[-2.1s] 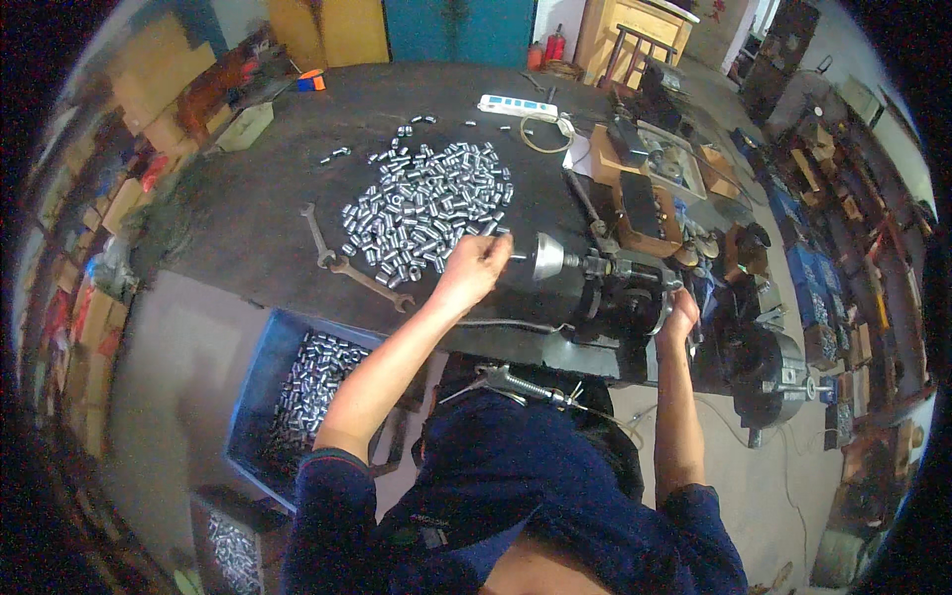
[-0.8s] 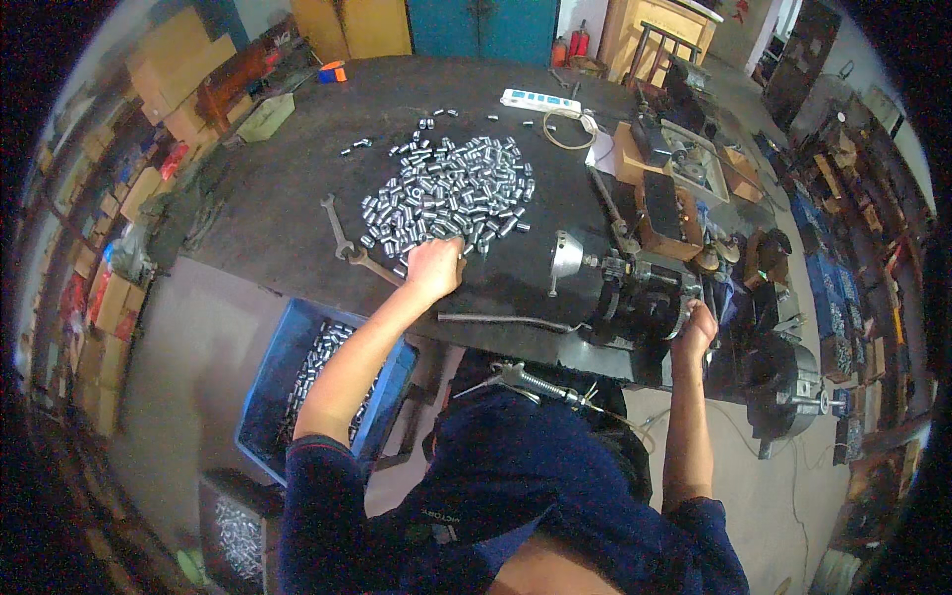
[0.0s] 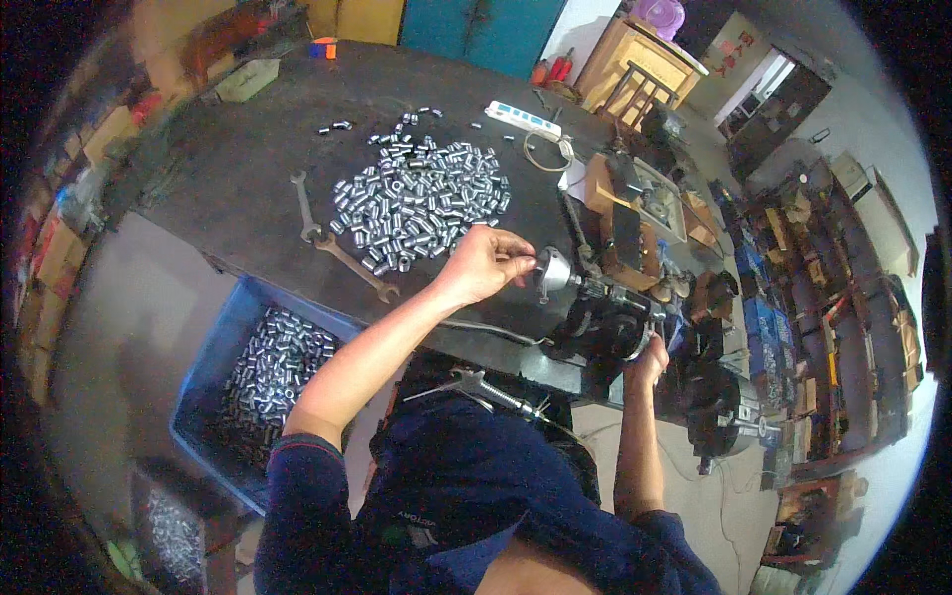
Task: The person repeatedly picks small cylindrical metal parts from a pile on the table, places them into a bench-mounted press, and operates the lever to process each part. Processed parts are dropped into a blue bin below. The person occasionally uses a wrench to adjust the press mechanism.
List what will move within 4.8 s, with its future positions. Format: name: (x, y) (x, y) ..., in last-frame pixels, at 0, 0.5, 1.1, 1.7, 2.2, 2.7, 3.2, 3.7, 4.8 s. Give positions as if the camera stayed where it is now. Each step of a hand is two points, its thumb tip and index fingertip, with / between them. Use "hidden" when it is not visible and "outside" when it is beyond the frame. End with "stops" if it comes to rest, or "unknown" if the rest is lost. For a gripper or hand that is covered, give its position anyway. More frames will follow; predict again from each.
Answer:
machine crank handle: (654, 330) (673, 335) (672, 306) (674, 333) (653, 332) (670, 339) (668, 340) (667, 340) (661, 309)
left hand: (531, 264)/(534, 258) (532, 268)/(538, 258) (534, 247)/(515, 279) (531, 246)/(508, 271) (536, 249)/(517, 269) (536, 250)/(517, 271) (534, 244)/(515, 270) (533, 249)/(516, 274) (528, 253)/(516, 275)
right hand: (652, 330)/(646, 333) (698, 341)/(686, 349) (691, 288)/(683, 288) (707, 313)/(697, 315) (646, 313)/(639, 313) (677, 359)/(664, 364) (676, 354)/(661, 361) (668, 353)/(659, 358) (671, 288)/(664, 289)

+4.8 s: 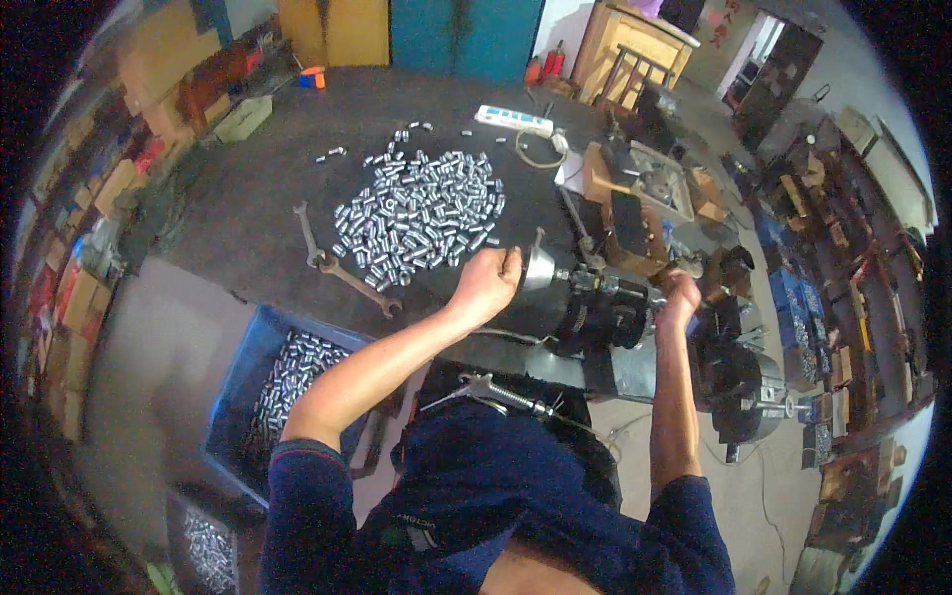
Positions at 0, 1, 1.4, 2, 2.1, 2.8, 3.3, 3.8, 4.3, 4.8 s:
metal air blow gun: (489, 391) (489, 391) (489, 391) (489, 391) (489, 391) (489, 391) (491, 396) (527, 402) stops
machine crank handle: (663, 295) (677, 308) (668, 291) (668, 331) (664, 323) (655, 334) stops
small cylindrical metal part: (519, 268) (522, 270) (519, 264) (514, 266) (516, 264) (452, 341) (395, 366) (421, 378) (423, 389) (429, 396)
left hand: (517, 254)/(510, 277) (518, 252)/(511, 279) (517, 245)/(507, 273) (509, 248)/(501, 281) (513, 246)/(501, 279) (440, 342)/(445, 331) (387, 372)/(396, 356) (405, 373)/(425, 379) (423, 396)/(423, 380) (433, 405)/(426, 395)
right hand: (679, 271)/(672, 273) (715, 288)/(705, 294) (691, 258)/(683, 262) (689, 343)/(679, 348) (671, 334)/(664, 337) (651, 399)/(651, 379) (527, 423)/(516, 400) (543, 429)/(541, 418) (547, 417)/(553, 408) (541, 423)/(548, 409)

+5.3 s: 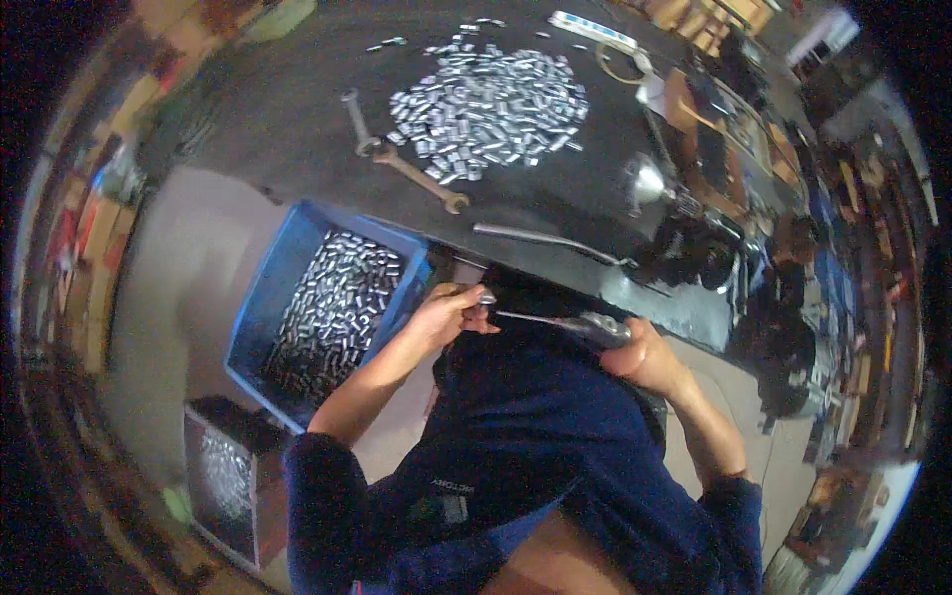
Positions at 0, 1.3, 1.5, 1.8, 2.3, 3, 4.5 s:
metal air blow gun: (595, 329) (542, 257) (480, 216) (311, 162) (491, 232) (521, 229) (455, 199)
machine crank handle: (753, 284) (753, 284) (753, 284) (753, 284) (755, 271) (762, 249) (749, 284)
left hand: (480, 289)/(486, 302) (454, 287)/(444, 244) (535, 243)/(518, 201) (374, 157)/(376, 131) (519, 267)/(499, 247) (537, 268)/(517, 248) (510, 204)/(506, 190)
right hand: (606, 364)/(609, 338) (565, 328)/(540, 271) (514, 304)/(515, 218) (695, 336)/(677, 286) (756, 275)/(743, 263) (766, 231)/(755, 221) (604, 345)/(612, 237)

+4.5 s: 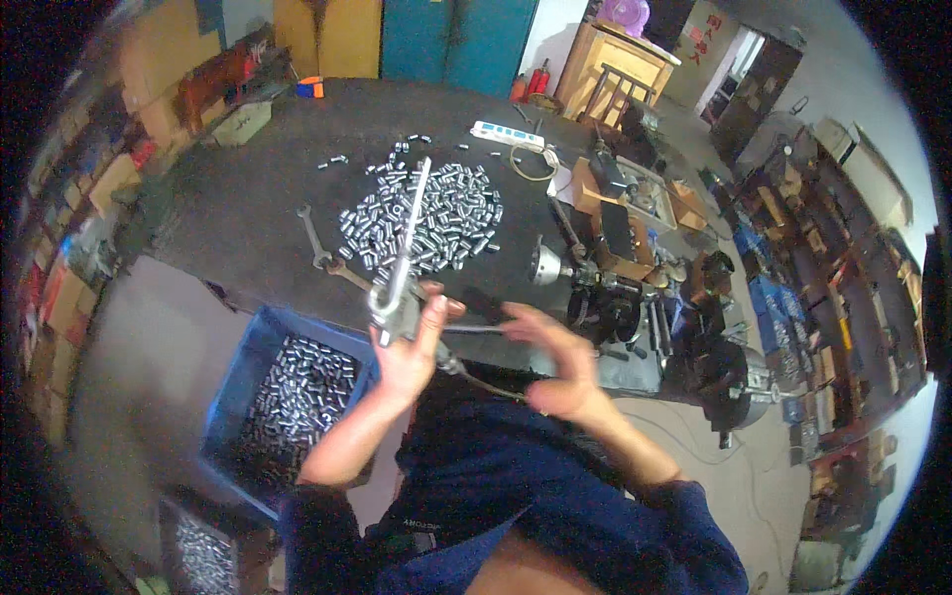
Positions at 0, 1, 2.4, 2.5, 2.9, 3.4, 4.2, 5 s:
metal air blow gun: (397, 302) (535, 397) (491, 387) stops
machine crank handle: (657, 327) (657, 327) (660, 326) (660, 324) (657, 321) (661, 291) (652, 314) (653, 308)
small cylindrical metal part: hidden hidden (527, 266) (530, 267) (533, 268) (526, 267) (530, 267) (505, 265)
left hand: (438, 302)/(434, 292) (429, 387)/(437, 388) (521, 266)/(523, 260) (528, 265)/(529, 261) (530, 270)/(534, 261) (527, 252)/(511, 273) (532, 252)/(518, 269) (499, 252)/(482, 271)
right hand: (529, 397)/(522, 315) (556, 420)/(550, 405) (659, 349)/(653, 349) (668, 333)/(658, 331) (669, 336)/(665, 335) (686, 264)/(675, 262) (651, 304)/(644, 302) (656, 299)/(649, 299)

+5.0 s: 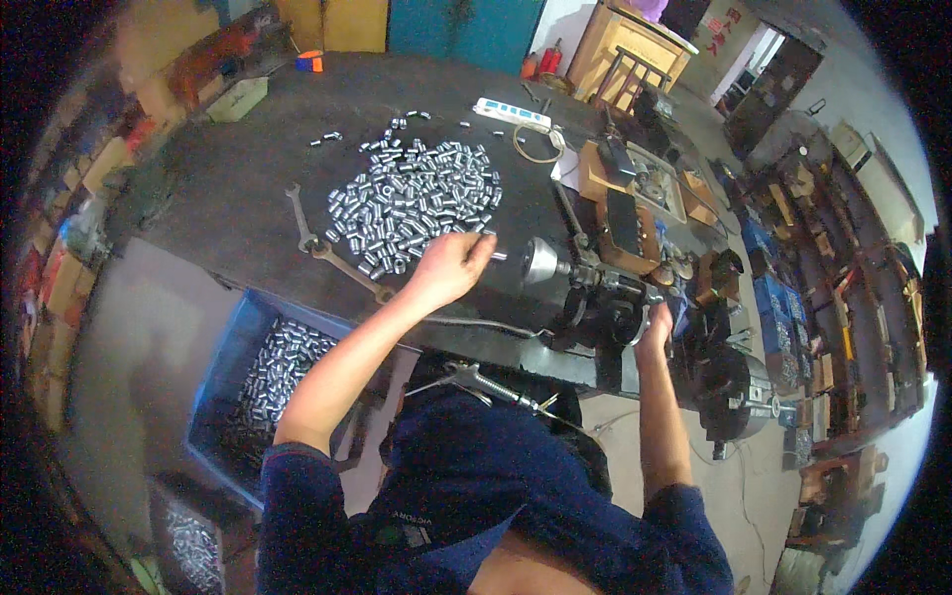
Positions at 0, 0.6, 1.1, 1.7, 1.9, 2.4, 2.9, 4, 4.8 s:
machine crank handle: (654, 308) (658, 326) (652, 315) (656, 319) (655, 319) (656, 319) (657, 327) (671, 299) (652, 310)
small cylindrical metal part: (497, 256) (314, 336) hidden hidden hidden hidden hidden hidden hidden
left hand: (491, 242)/(472, 260) (324, 334)/(317, 330) (438, 255)/(431, 246) (522, 247)/(525, 249) (521, 251)/(523, 256) (519, 254)/(521, 260) (521, 252)/(523, 257) (520, 250)/(515, 263) (518, 248)/(507, 259)
right hand: (658, 297)/(651, 297) (678, 338)/(668, 340) (654, 313)/(646, 314) (656, 320)/(650, 319) (655, 319)/(650, 319) (655, 314)/(649, 316) (667, 334)/(659, 338) (696, 267)/(687, 270) (650, 292)/(642, 294)

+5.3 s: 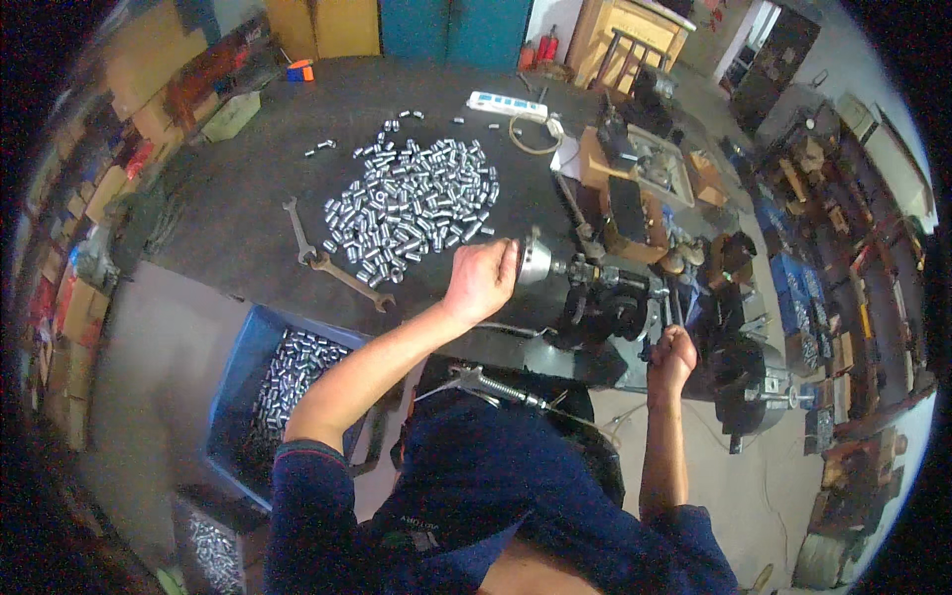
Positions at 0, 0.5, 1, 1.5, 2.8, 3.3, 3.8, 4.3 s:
machine crank handle: (668, 317) (663, 306) (671, 315) (668, 279) (675, 319) (660, 305) stops
left hand: (516, 244)/(504, 260) (515, 242)/(505, 257) (514, 246)/(503, 262) (519, 236)/(508, 252) (301, 366)/(298, 363) (454, 244)/(448, 238) (464, 252)/(454, 239) (469, 251)/(464, 241)
right hand: (681, 329)/(671, 339) (669, 312)/(662, 318) (690, 322)/(679, 329) (668, 258)/(664, 258) (702, 326)/(690, 330) (664, 307)/(657, 308) stops

